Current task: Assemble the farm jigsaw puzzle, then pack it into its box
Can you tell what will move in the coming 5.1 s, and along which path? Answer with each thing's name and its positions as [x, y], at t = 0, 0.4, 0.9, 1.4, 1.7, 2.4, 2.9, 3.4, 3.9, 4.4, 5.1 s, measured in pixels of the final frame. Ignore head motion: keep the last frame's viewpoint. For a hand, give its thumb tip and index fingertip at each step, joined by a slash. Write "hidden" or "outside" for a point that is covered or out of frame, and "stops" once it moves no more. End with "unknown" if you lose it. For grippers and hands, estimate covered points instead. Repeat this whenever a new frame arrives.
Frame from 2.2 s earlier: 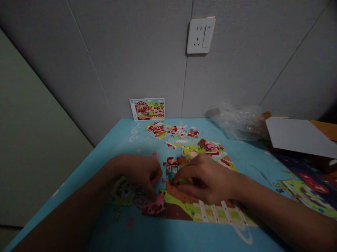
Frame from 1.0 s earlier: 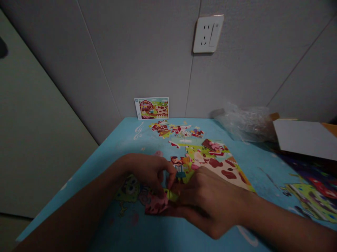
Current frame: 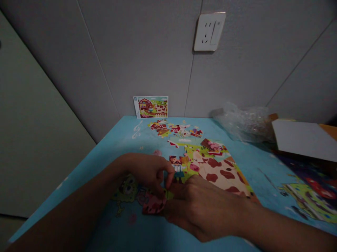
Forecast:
brown and pink pig head puzzle piece: [212, 147] [212, 147] [210, 140] [201, 137] [200, 146] [177, 166] [182, 186] [181, 175] [185, 166] [178, 166] [165, 161]
left hand: [164, 206]/[165, 190] [159, 204]/[158, 192] [173, 197]/[174, 182] [192, 209]/[202, 179] [203, 225]/[225, 224] [186, 156]/[183, 158] [181, 183]/[182, 178] [181, 172]/[174, 171] [186, 163]/[180, 163] [180, 158]/[176, 161] [164, 154]/[169, 160]
right hand: [173, 219]/[172, 216] [174, 220]/[165, 210] [206, 138]/[208, 137] [203, 134]/[203, 133] [200, 138]/[195, 137] [188, 163]/[193, 167] [187, 160]/[196, 166] [187, 166]/[194, 173] [184, 156]/[189, 164] [182, 165]/[192, 173] [157, 243]/[148, 214]

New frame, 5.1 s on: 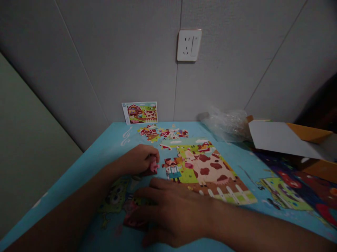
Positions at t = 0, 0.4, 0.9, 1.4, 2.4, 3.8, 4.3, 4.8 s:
pink pig body puzzle piece: [134, 213] [132, 220] [151, 208] [153, 204] [161, 161] [154, 145] [158, 175] [155, 187]
left hand: [152, 160]/[158, 165] [150, 158]/[154, 164] [151, 152]/[157, 155] [152, 155]/[158, 158] [164, 153]/[158, 158] [152, 142]/[149, 145] [161, 171]/[155, 175] [159, 183]/[154, 186]
right hand: outside/[134, 223] [148, 235]/[131, 220] [148, 237]/[143, 196] [158, 231]/[155, 194] [168, 179]/[171, 166] [167, 174]/[168, 169] [167, 169]/[175, 176] [170, 172]/[168, 154]

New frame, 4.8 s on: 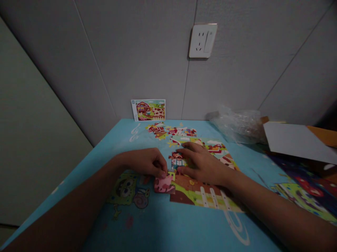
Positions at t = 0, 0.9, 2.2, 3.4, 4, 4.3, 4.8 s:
pink pig body puzzle piece: [164, 183] [162, 175] [161, 195] stops
brown and pink pig head puzzle piece: hidden hidden [161, 163] [163, 151] hidden hidden hidden
yellow-green and beige puzzle piece: hidden hidden hidden [186, 149] [177, 152] [174, 157] [171, 160]
left hand: [168, 179]/[163, 182] [167, 173]/[162, 171] [165, 172]/[153, 167] [163, 156]/[166, 148] [176, 156]/[175, 152] [174, 154]/[175, 149] [174, 155]/[165, 162]
right hand: [179, 170]/[176, 152] [181, 174]/[177, 155] [180, 171]/[177, 156] [187, 155]/[184, 147] [181, 152]/[182, 146] [178, 155]/[188, 165] [178, 155]/[185, 165]

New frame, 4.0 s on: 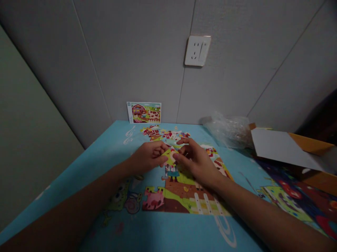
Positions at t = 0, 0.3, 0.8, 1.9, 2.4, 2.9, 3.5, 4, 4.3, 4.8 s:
brown and pink pig head puzzle piece: hidden hidden hidden hidden hidden [152, 152] [154, 152] [155, 154] [144, 188] [134, 197]
yellow-green and beige puzzle piece: [170, 155] [166, 161] [164, 164] [158, 179] [157, 165] [143, 148] hidden hidden hidden [137, 153]
left hand: [170, 159]/[168, 155] [167, 157]/[169, 152] [167, 158]/[158, 166] [167, 171]/[163, 168] [162, 156]/[161, 156] [142, 145]/[146, 144] [156, 157]/[153, 148] [158, 154]/[158, 148] [152, 187]/[145, 184] [142, 195]/[127, 192]
right hand: [174, 156]/[176, 150] [171, 159]/[181, 169] [172, 159]/[178, 168] [170, 175]/[173, 178] [170, 167]/[178, 176] [183, 153]/[183, 157] [181, 154]/[180, 160] stops

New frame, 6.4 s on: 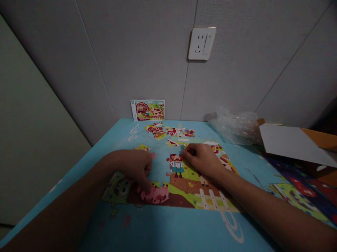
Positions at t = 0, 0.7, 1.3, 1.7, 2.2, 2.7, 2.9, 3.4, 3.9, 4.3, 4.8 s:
red barn puzzle piece: hidden hidden hidden [158, 131] [158, 131] [158, 131] [158, 131] [151, 131] [148, 135] [149, 134] [150, 132]
left hand: [149, 195]/[137, 183] [158, 200]/[145, 189] [159, 188]/[148, 182] [152, 142]/[151, 143] [153, 129]/[148, 122] [152, 122]/[149, 119] [142, 125]/[138, 120] [147, 132]/[147, 121] [154, 136]/[155, 127] [154, 141]/[156, 137] [157, 136]/[153, 127]
right hand: [185, 152]/[186, 157] [184, 157]/[184, 158] [185, 158]/[185, 159] [185, 158]/[186, 159] [184, 157]/[186, 158] [183, 157]/[186, 157] [184, 157]/[186, 158] [184, 156]/[186, 158] [186, 153]/[187, 155] [204, 141]/[205, 139] [201, 143]/[202, 142]

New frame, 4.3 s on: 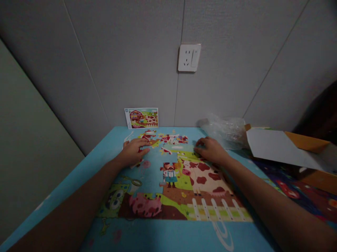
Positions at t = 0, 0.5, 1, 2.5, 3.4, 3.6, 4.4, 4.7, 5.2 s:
red barn puzzle piece: [142, 143] [143, 141] [145, 139] [145, 136] [145, 139] [146, 138] [145, 142] [148, 149] [146, 150]
left hand: [148, 149]/[150, 144] [151, 144]/[147, 135] [150, 142]/[151, 140] [148, 140]/[143, 136] [147, 142]/[146, 134] [143, 141]/[144, 134] [149, 146]/[146, 141] [149, 154]/[150, 147] [149, 156]/[143, 146]
right hand: [197, 148]/[198, 145] [194, 149]/[195, 148] [193, 147]/[194, 148] [194, 147]/[194, 148] [193, 146]/[194, 148] [193, 146]/[194, 148] [193, 149]/[194, 149] [180, 160]/[182, 161] [186, 156]/[188, 152]

